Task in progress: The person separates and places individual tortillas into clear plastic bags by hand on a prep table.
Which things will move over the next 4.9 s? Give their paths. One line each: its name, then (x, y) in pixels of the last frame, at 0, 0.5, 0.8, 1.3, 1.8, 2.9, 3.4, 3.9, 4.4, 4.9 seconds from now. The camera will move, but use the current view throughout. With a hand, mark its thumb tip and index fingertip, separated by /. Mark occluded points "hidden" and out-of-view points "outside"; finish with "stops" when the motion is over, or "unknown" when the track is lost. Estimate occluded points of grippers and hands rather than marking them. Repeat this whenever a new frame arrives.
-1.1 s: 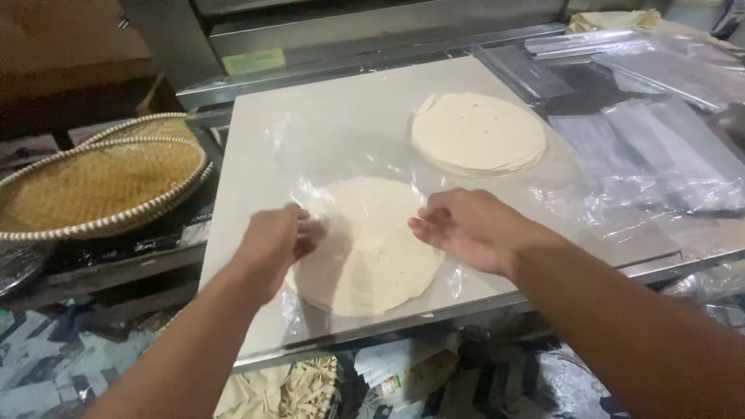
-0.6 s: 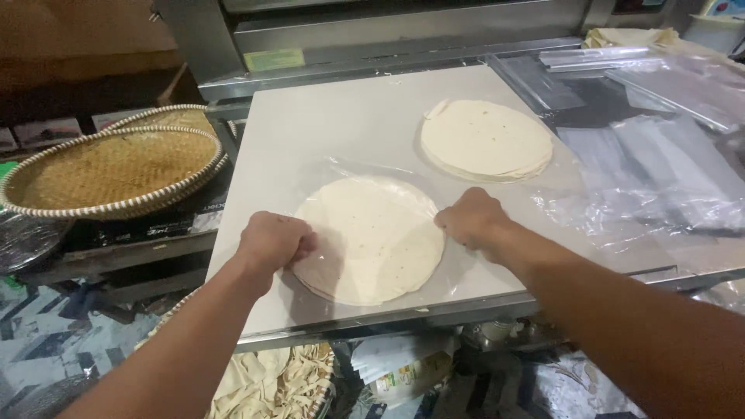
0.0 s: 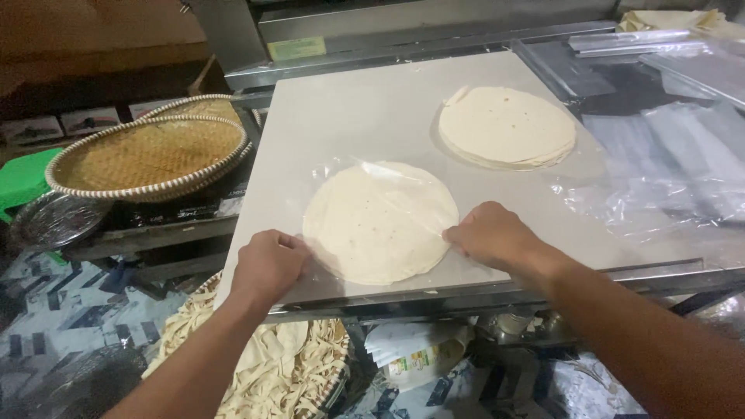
clear plastic sheet: (375, 230) (378, 232) (387, 232) (378, 223) (388, 236) (396, 206) stops
left hand: (302, 253)/(299, 259) (314, 241)/(290, 238) (373, 210)/(341, 181) (386, 220)/(342, 177) (392, 234)/(346, 189) (420, 158)/(393, 162) (456, 125)/(461, 132) (480, 122)/(467, 135) (481, 124)/(470, 130) (475, 131)/(467, 131)
right hand: (448, 235)/(462, 248) (463, 226)/(495, 240) (400, 189)/(394, 193) (411, 165)/(420, 158) (384, 186)/(389, 180) (477, 133)/(494, 131) (490, 141)/(491, 140) (498, 133)/(495, 139) (493, 134)/(491, 139) (488, 117)/(494, 125)

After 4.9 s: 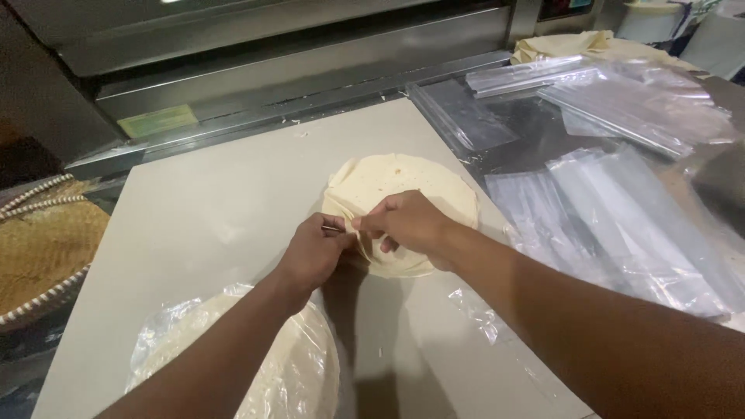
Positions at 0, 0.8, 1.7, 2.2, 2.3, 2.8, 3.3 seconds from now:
tortilla with brown spots: (402, 200) (400, 201) (477, 170) (419, 139) (321, 206) (195, 385) (234, 400)
left hand: (352, 236)/(346, 232) (349, 209)/(343, 226) (403, 231)/(377, 198) (269, 256)/(324, 279) (171, 275)/(276, 312) outside/(73, 411) outside
right hand: (358, 226)/(370, 231) (364, 209)/(368, 215) (460, 181)/(461, 174) (452, 83)/(431, 109) (375, 143)/(352, 168) (238, 352)/(288, 315) (285, 382)/(307, 374)

